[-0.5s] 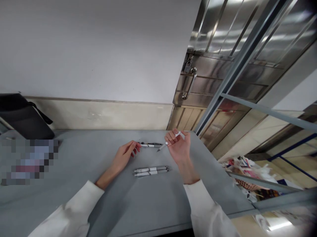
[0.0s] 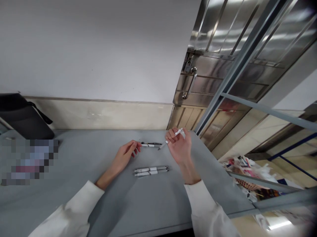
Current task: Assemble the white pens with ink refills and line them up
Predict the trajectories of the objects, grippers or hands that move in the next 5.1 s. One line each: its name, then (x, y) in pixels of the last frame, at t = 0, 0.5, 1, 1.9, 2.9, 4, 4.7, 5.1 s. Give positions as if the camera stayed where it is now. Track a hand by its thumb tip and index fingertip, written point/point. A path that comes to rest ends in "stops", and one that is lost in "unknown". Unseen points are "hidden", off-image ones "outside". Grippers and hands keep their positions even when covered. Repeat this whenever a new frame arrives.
white pen: (170, 140) (144, 145) (148, 146) (150, 166) stops
left hand: (138, 142)/(142, 148) (144, 147)/(143, 145) (140, 143)/(139, 146) (140, 164)/(142, 164) (138, 152)/(142, 149) (142, 151)/(145, 150) (142, 147)/(138, 156) (143, 148)/(140, 157)
right hand: (181, 127)/(178, 134) (145, 147)/(146, 149) (156, 140)/(158, 148) (155, 160)/(157, 162) (160, 149)/(159, 148) (156, 148)/(155, 154) (154, 148)/(153, 146) (155, 148)/(153, 147)

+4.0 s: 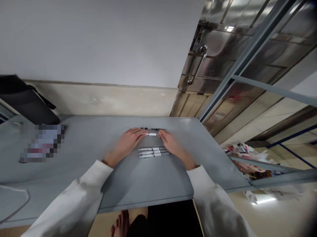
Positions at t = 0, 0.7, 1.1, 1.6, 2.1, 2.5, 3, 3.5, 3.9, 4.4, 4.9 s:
white pen: (151, 134) (150, 131) (151, 133) (151, 134) (151, 134) (151, 133) (150, 132) (146, 129) (147, 129) (145, 128) (147, 132)
black ink refill: hidden hidden hidden hidden hidden hidden hidden (159, 127) (160, 128) (162, 125) (163, 121)
gray pen tip section: hidden hidden hidden hidden hidden hidden (160, 130) (169, 125) (169, 128) hidden hidden
left hand: (146, 135)/(148, 135) (146, 131)/(142, 140) (146, 132)/(143, 141) (147, 133)/(145, 140) (146, 133)/(145, 140) (146, 132)/(145, 140) (146, 132)/(148, 135) (144, 130)/(146, 128) (144, 130)/(147, 128) (143, 129)/(146, 127) (146, 132)/(148, 131)
right hand: (160, 133)/(159, 139) (158, 132)/(156, 131) (158, 133)/(157, 132) (158, 133)/(157, 134) (158, 134)/(157, 134) (158, 133)/(156, 132) (162, 129)/(160, 129) (169, 124)/(167, 125) (171, 124)/(168, 126) (170, 123)/(167, 129) (170, 123)/(169, 123)

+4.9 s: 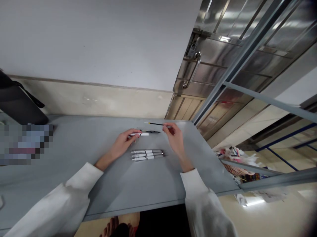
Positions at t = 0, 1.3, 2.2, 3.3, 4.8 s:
right hand: (164, 126)/(163, 125) (163, 126)/(162, 126) (168, 123)/(164, 135) (166, 124)/(164, 127) (166, 124)/(165, 133)

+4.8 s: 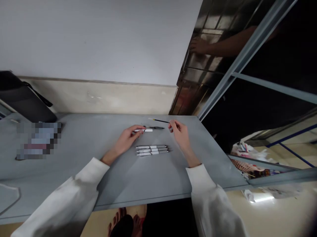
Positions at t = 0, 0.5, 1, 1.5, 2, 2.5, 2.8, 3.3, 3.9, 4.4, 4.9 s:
white pen: (145, 130) (143, 128) (140, 125) (141, 125) (145, 129) (144, 129) (144, 129) (143, 127) (143, 127) (146, 128) (148, 131)
black ink refill: (161, 121) (163, 123) (162, 124) (162, 124) (156, 128) (155, 128) (155, 128) (153, 126) (154, 126) hidden hidden
gray pen tip section: hidden hidden hidden hidden hidden hidden hidden (169, 124) (165, 124) (159, 127) hidden
right hand: (170, 120)/(169, 129) (174, 118)/(172, 132) (173, 118)/(171, 133) (171, 119)/(171, 133) (163, 124)/(163, 130) (159, 127)/(160, 132) (164, 123)/(160, 129) (167, 124)/(165, 122) (161, 126)/(161, 124) (156, 129)/(157, 128) (157, 128)/(158, 128)

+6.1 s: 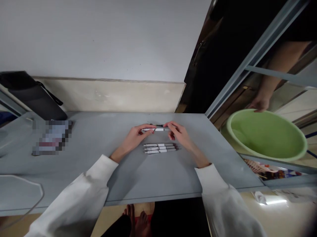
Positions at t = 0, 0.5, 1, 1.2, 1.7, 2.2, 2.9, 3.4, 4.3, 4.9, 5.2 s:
white pen: (157, 130) (156, 129) (156, 129) (156, 129) (154, 128) (147, 129) (175, 120) (179, 120) stops
left hand: (153, 130)/(156, 128) (153, 130)/(156, 128) (153, 130)/(155, 128) (153, 129)/(155, 130) (151, 125)/(154, 128) (151, 122)/(151, 132) (144, 121)/(147, 126) (147, 123)/(149, 129) stops
right hand: (167, 124)/(164, 127) (166, 126)/(163, 128) (166, 125)/(163, 128) (166, 126)/(163, 127) (164, 129)/(160, 128) (151, 120)/(151, 123) (183, 105)/(179, 111) (194, 103)/(188, 118) stops

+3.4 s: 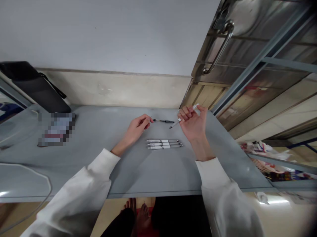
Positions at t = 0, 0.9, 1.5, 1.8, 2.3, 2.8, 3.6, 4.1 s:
white pen: (184, 116) (184, 115) (184, 116) (184, 116) (184, 117) (185, 115) (155, 122) (161, 135)
left hand: (150, 119)/(153, 124) (151, 119)/(153, 125) (151, 119)/(153, 125) (151, 120)/(153, 125) (151, 120)/(153, 125) (151, 120)/(154, 125) (153, 120)/(151, 123) (154, 134)/(154, 136)
right hand: (202, 97)/(194, 113) (205, 98)/(195, 112) (204, 98)/(195, 113) (203, 99)/(196, 113) (201, 100)/(197, 113) (200, 100)/(192, 112) (166, 117)/(166, 124) (169, 132)/(170, 136)

